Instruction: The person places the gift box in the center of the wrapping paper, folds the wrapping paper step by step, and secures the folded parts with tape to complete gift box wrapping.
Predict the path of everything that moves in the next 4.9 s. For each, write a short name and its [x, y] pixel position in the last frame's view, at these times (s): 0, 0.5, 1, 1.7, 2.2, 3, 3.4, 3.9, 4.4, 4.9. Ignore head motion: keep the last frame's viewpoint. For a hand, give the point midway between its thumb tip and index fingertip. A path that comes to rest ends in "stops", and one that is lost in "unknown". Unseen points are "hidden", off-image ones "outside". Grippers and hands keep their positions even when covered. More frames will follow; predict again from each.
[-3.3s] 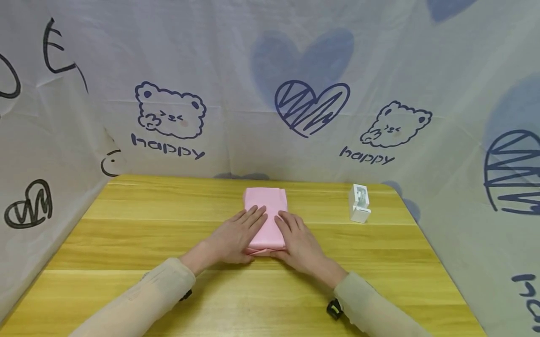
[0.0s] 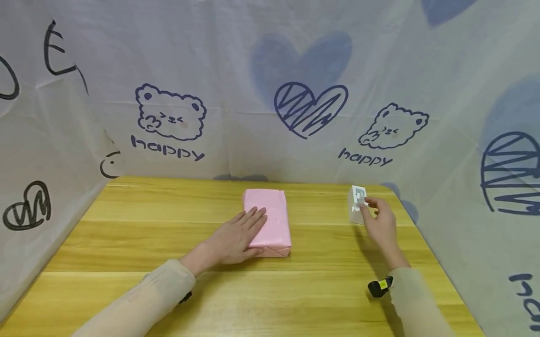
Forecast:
piece of clear tape: hidden hidden hidden hidden [362, 207] [359, 211] [360, 214] [360, 219] stops
right hand: [356, 200] [359, 206] [357, 206] [356, 205] [358, 211] [355, 215] [355, 218] [353, 223] stops

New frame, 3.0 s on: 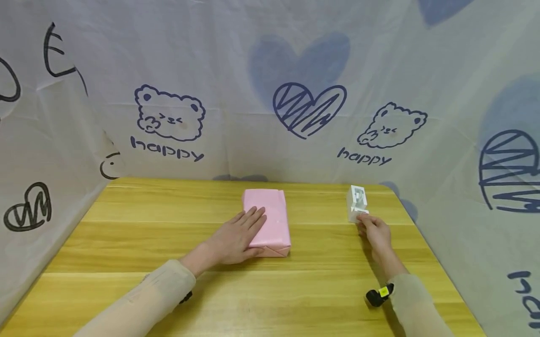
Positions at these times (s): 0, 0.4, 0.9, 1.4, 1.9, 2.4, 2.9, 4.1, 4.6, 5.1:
piece of clear tape: [359, 211] [359, 213] [359, 218] [359, 218] [359, 218] [359, 218] [350, 219] [272, 247] stops
right hand: [354, 214] [354, 217] [352, 222] [351, 222] [353, 222] [354, 224] [341, 226] [276, 231] stops

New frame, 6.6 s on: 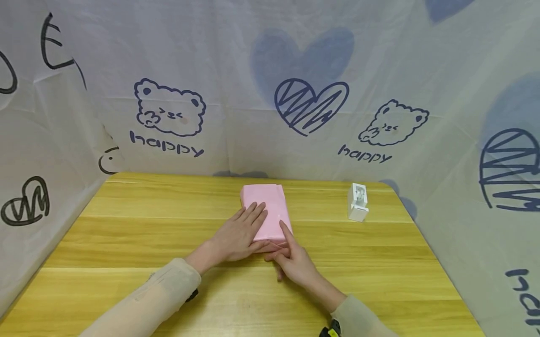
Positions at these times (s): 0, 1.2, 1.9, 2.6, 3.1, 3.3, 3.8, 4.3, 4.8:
gift box wrapped in pink paper: [266, 217] [265, 217] [267, 217] [268, 213] [273, 199] [272, 205] [272, 212] stops
right hand: [276, 233] [272, 227] [288, 204] [285, 204] [291, 195] stops

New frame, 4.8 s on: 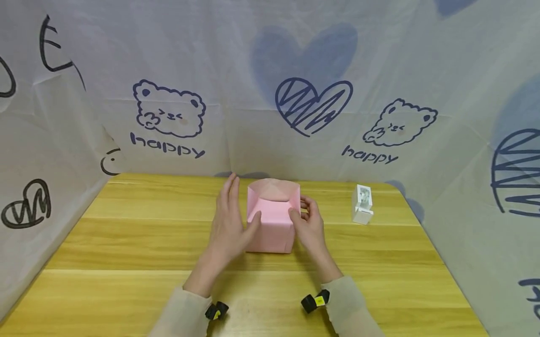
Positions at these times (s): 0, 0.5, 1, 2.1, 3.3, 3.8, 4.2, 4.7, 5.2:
left hand: [250, 194] [269, 224] stops
right hand: [292, 201] [291, 201] [292, 199] [277, 223] [299, 212] [296, 219] [295, 215] [296, 211] [294, 205]

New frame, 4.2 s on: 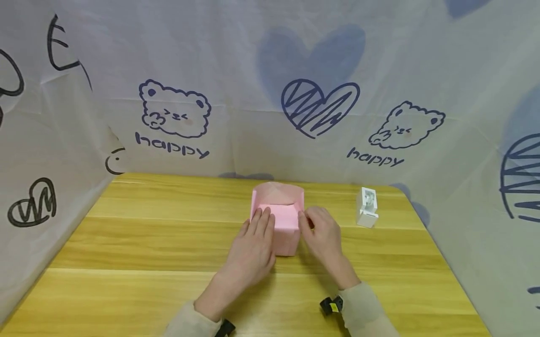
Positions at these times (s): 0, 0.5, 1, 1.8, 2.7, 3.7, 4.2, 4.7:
right hand: [300, 217] [301, 213] [299, 207] [301, 196] [296, 218] stops

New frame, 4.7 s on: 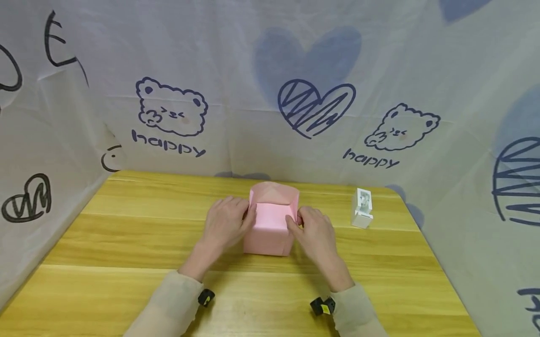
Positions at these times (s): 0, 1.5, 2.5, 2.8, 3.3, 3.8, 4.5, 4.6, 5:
left hand: [249, 208] [250, 195] [273, 230] [274, 230] [273, 229] stops
right hand: [290, 218] [290, 219] [291, 219] [289, 211] [283, 209] [280, 214] stops

